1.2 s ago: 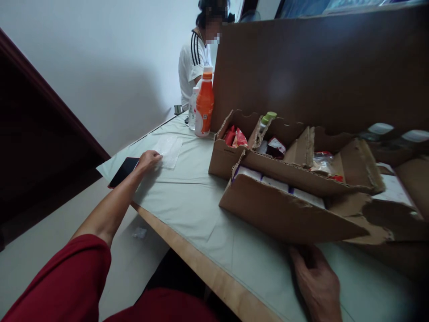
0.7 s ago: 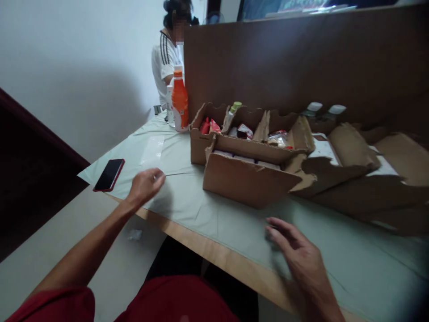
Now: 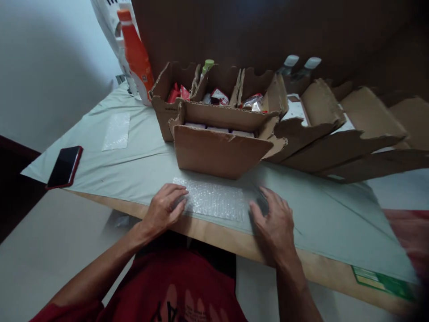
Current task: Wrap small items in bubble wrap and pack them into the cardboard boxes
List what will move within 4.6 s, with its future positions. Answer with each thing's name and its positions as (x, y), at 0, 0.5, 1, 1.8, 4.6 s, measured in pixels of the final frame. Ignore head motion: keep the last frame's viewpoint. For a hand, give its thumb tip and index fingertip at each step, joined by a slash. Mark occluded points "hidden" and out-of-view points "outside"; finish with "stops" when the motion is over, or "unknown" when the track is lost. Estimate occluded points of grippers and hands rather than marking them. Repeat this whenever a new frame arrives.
rectangular bubble wrap sheet: (212, 199) (210, 197) (210, 197) (207, 192) (228, 122)
left hand: (183, 198)/(190, 195) (187, 192)/(193, 192) (178, 182)/(183, 182) (179, 199)/(191, 196) (201, 112)/(196, 108)
right hand: (251, 199)/(255, 186) (231, 207)/(227, 198) (239, 190)/(232, 187) (228, 209)/(222, 202) (293, 124)/(279, 125)

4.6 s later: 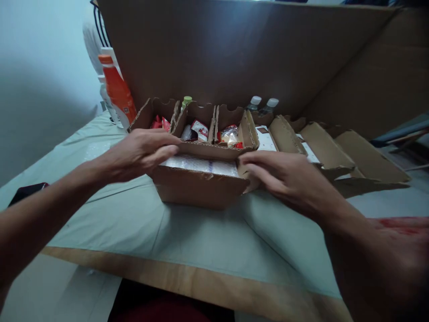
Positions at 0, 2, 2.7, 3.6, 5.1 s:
rectangular bubble wrap sheet: (201, 165) (50, 192) (112, 123) (124, 128) hidden
cardboard box of purple-and-white packs: (201, 177) (47, 197) (105, 134) (189, 162) (189, 162)
left hand: (176, 152)/(173, 144) (96, 247)/(37, 231) (141, 165)/(115, 149) (189, 208)/(187, 191) (201, 221)/(204, 205)
right hand: (261, 168)/(249, 166) (120, 164)/(128, 147) (143, 183)/(137, 180) (170, 296)/(166, 288) unknown

